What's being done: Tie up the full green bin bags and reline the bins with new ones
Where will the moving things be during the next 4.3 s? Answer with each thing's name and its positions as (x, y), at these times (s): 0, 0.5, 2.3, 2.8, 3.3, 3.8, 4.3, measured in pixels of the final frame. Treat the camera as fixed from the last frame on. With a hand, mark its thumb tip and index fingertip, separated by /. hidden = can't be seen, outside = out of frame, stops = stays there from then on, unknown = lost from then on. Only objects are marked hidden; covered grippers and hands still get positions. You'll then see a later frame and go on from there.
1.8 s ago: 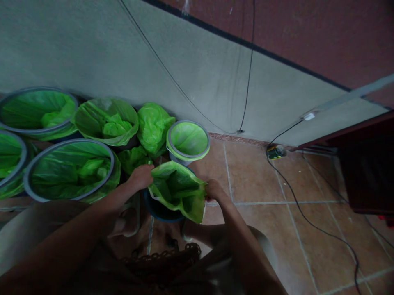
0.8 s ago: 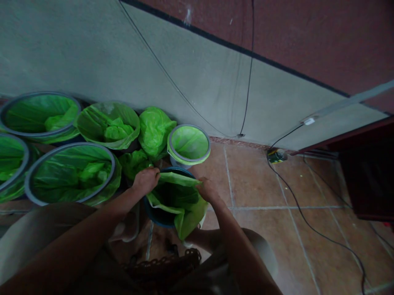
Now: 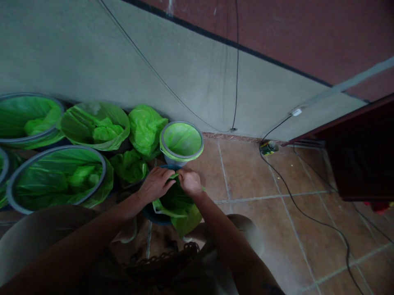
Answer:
green bin bag: (177, 203) (178, 200) (170, 200) (170, 200) (173, 200) (174, 203) (169, 201)
left hand: (174, 181)/(174, 176) (160, 175)/(163, 172) (157, 175)/(158, 173) (156, 175)/(158, 175) (152, 173)/(152, 174) (159, 174)/(159, 174) (141, 173)/(141, 175)
right hand: (180, 176)/(177, 175) (187, 172)/(186, 171) (178, 186)/(181, 168) unknown

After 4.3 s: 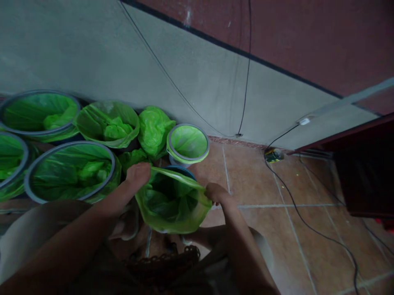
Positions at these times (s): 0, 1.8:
left hand: (147, 172)/(147, 174) (161, 168)/(161, 173)
right hand: (205, 196)/(207, 197) (192, 175)/(190, 179)

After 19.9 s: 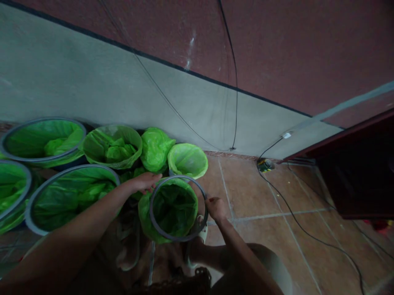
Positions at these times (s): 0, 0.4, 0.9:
grey bin rim ring: (179, 208) (171, 207) (168, 207)
left hand: (163, 181)/(159, 188) (154, 189)/(153, 188) (151, 190)/(150, 190)
right hand: (207, 200)/(206, 206) (199, 202)/(198, 206) (197, 201)/(196, 203)

